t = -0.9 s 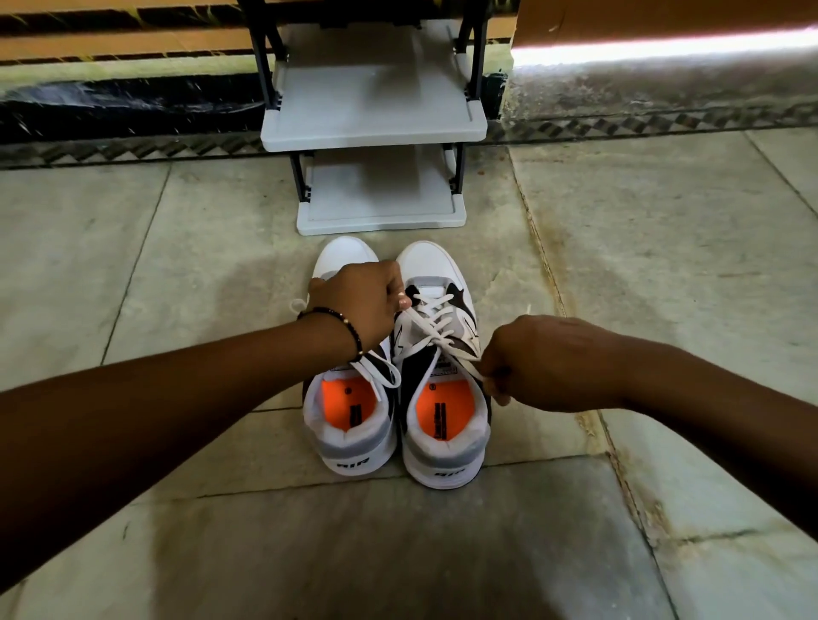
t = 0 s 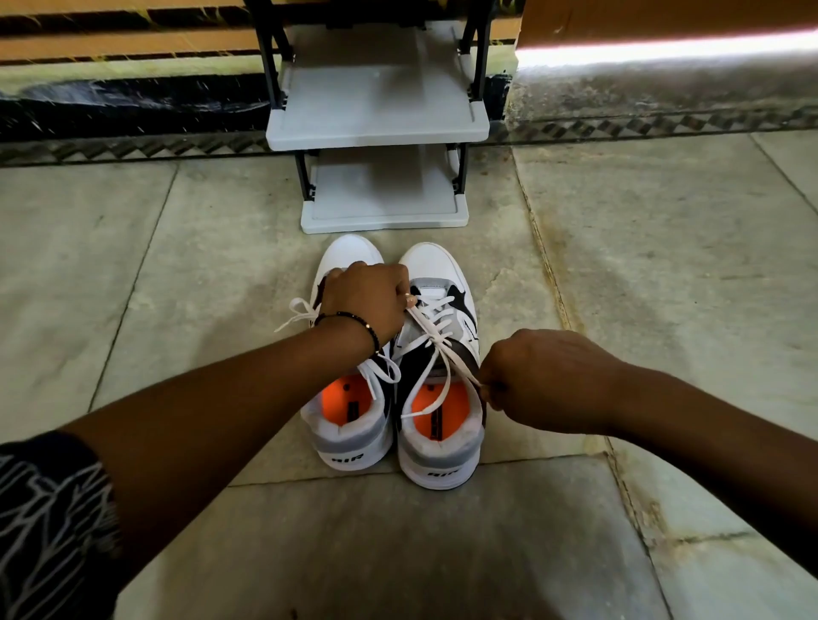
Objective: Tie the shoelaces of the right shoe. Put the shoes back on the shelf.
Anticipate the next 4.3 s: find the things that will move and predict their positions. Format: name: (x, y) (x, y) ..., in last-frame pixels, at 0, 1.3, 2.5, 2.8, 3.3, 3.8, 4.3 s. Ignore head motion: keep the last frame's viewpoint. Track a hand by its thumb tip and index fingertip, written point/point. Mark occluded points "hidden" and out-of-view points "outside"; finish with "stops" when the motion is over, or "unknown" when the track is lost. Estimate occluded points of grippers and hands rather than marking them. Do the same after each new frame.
white and black sneaker with orange insole: (349, 364) (347, 343) hidden outside outside outside outside
white and black sneaker with orange insole: (438, 363) (430, 334) hidden hidden outside outside outside
left hand: (408, 288)/(403, 294) (349, 374)/(337, 333) unknown
right hand: (483, 382)/(486, 388) (441, 369)/(463, 316) unknown

